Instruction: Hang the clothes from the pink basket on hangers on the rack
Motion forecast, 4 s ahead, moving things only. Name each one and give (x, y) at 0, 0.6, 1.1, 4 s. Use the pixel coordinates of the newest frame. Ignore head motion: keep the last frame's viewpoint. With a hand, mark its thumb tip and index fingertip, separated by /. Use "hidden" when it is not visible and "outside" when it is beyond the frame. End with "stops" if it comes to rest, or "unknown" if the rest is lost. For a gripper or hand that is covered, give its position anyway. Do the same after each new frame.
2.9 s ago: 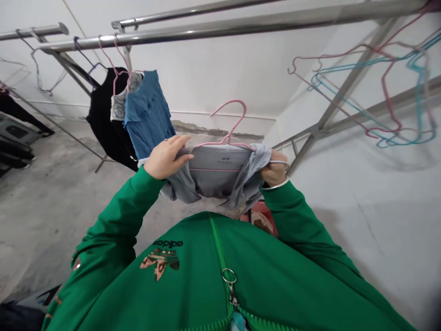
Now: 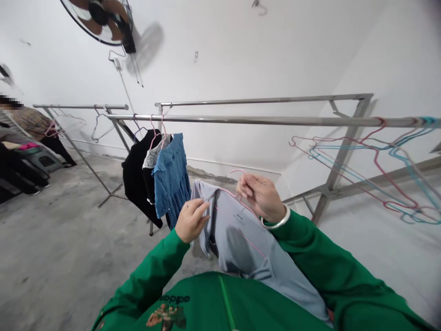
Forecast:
light grey shirt: (245, 239) (208, 194) (188, 176) (185, 174)
pink hanger: (239, 200) (191, 136) (181, 135) hidden
left hand: (209, 217)/(212, 204) (176, 243)/(181, 242) (159, 242)/(164, 244) (289, 309)/(279, 314)
right hand: (244, 174)/(242, 186) (184, 113)/(183, 123) (179, 112)/(181, 114) outside

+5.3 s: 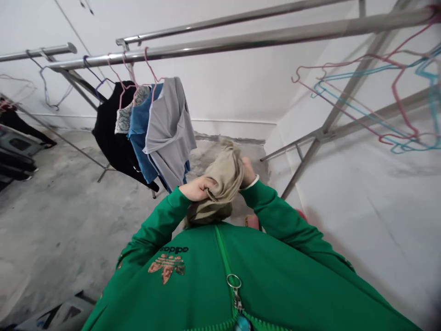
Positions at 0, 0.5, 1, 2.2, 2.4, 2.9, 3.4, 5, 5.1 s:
olive khaki shirt: (220, 182) (213, 192) (215, 191) (255, 179) (248, 191) (226, 183) (224, 177) (218, 178) (216, 175)
dark pink hanger: (382, 87) (382, 87) (382, 87) (382, 87) (382, 87) (382, 87) (382, 87) hidden (339, 129)
left hand: (219, 202)/(216, 200) (225, 164)/(220, 158) (207, 151)/(205, 147) (232, 167)/(235, 151) (245, 170)/(248, 157) (229, 151)/(233, 149) (199, 148)/(207, 144) (209, 145)/(203, 152) (209, 141)/(205, 148)
right hand: (226, 155)/(224, 157) (214, 165)/(213, 166) (222, 185)/(220, 179) (255, 149)/(248, 150) (247, 162)/(242, 158) (227, 180)/(231, 169) (261, 169)/(254, 161) unknown

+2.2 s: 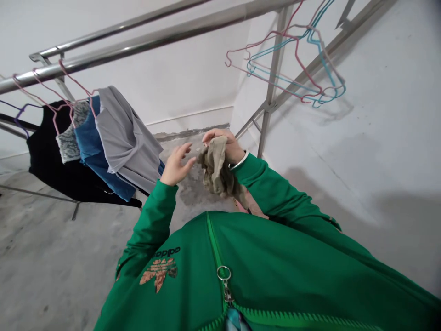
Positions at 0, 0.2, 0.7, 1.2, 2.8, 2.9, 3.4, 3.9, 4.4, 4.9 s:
olive khaki shirt: (217, 167) (216, 180) (197, 179) (195, 174) (189, 176) (187, 174) (198, 171) (227, 175) (235, 165) (238, 168)
dark pink hanger: (284, 55) (284, 55) (284, 55) (284, 55) hidden (262, 106) (250, 167) (251, 156) (276, 128) (267, 137)
left hand: (197, 163)/(195, 147) (209, 161)/(209, 148) (189, 149)/(193, 145) (161, 154)/(168, 148) (170, 148)/(167, 156) (169, 144)/(167, 152) (189, 141)/(189, 145) (227, 154)/(227, 154) (231, 137)/(232, 136) (225, 143)/(228, 140)
right hand: (207, 141)/(204, 143) (204, 155)/(201, 152) (198, 175)/(200, 164) (226, 155)/(218, 150) unknown

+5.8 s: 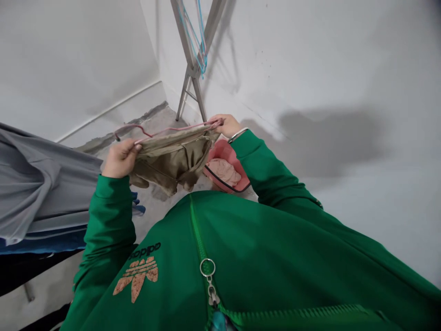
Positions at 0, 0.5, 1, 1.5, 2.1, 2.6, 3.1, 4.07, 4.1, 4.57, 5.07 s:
olive khaki shirt: (172, 159) (169, 162) (166, 161) (157, 160) (160, 159) (170, 154) (172, 150) (149, 154) (150, 154) (144, 170) (36, 176)
dark pink hanger: (153, 137) (148, 138) (147, 139) (135, 133) (146, 132) (158, 130) (165, 120) (137, 128) (134, 128) (95, 128) outside
left hand: (139, 144)/(142, 143) (136, 145)/(137, 147) (131, 143)/(136, 141) (117, 137)/(123, 135) (119, 156)/(124, 143) (125, 158)/(123, 148) (123, 154)/(122, 144) (97, 153)/(112, 144) (92, 155)/(110, 145) (67, 166)/(72, 140) (46, 185)/(29, 163)
right hand: (210, 130)/(207, 126) (209, 132)/(205, 129) (206, 136)/(202, 136) (203, 133)/(197, 124) (189, 129)/(181, 129) (197, 125)/(191, 130) (203, 119)/(200, 126) (188, 131)/(195, 138) (187, 132)/(193, 139) (146, 130)/(156, 132) (2, 115)/(34, 129)

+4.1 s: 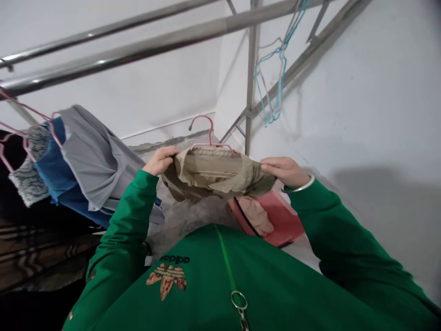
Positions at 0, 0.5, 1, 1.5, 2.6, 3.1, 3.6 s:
olive khaki shirt: (215, 175) (199, 190) (114, 179) (107, 172) (97, 165) stops
dark pink hanger: (211, 151) (181, 144) (85, 101) (58, 106) hidden hidden hidden
cream lace garment: (256, 214) (256, 214) (256, 214) (256, 214) (256, 214) (262, 208) (269, 201)
left hand: (172, 161)/(184, 157) (146, 162)/(157, 145) (125, 171)/(123, 152) (123, 180)/(123, 163) (208, 228)/(204, 229) (204, 241)/(204, 245) (221, 228)/(221, 230)
right hand: (258, 167)/(257, 173) (235, 160)/(236, 161) (156, 128)/(164, 139) (117, 139)/(121, 148) unknown

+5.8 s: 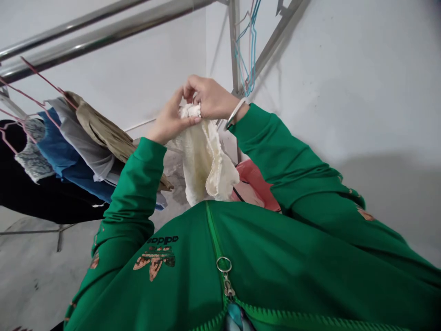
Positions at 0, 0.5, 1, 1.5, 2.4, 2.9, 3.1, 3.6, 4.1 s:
cream lace garment: (205, 156) (176, 153) (183, 154) (198, 169) (176, 180) (178, 164) (183, 159) (183, 165) (185, 171)
pale whitish hanger: (243, 41) (243, 41) (243, 41) (243, 41) (241, 36) (250, 63) (241, 86) (219, 143) (200, 147)
left hand: (201, 120)/(191, 94) (170, 97)/(164, 104) (148, 133)/(145, 132) (155, 147)/(154, 144) (169, 150)/(174, 151) (166, 138)/(163, 144) (167, 131)/(166, 135) (170, 135)/(170, 141) (178, 144)/(178, 148)
right hand: (183, 113)/(186, 98) (186, 158)/(197, 140) (205, 122)/(201, 124) (206, 125)/(201, 127) (248, 61)/(247, 59) (250, 103)/(247, 102) unknown

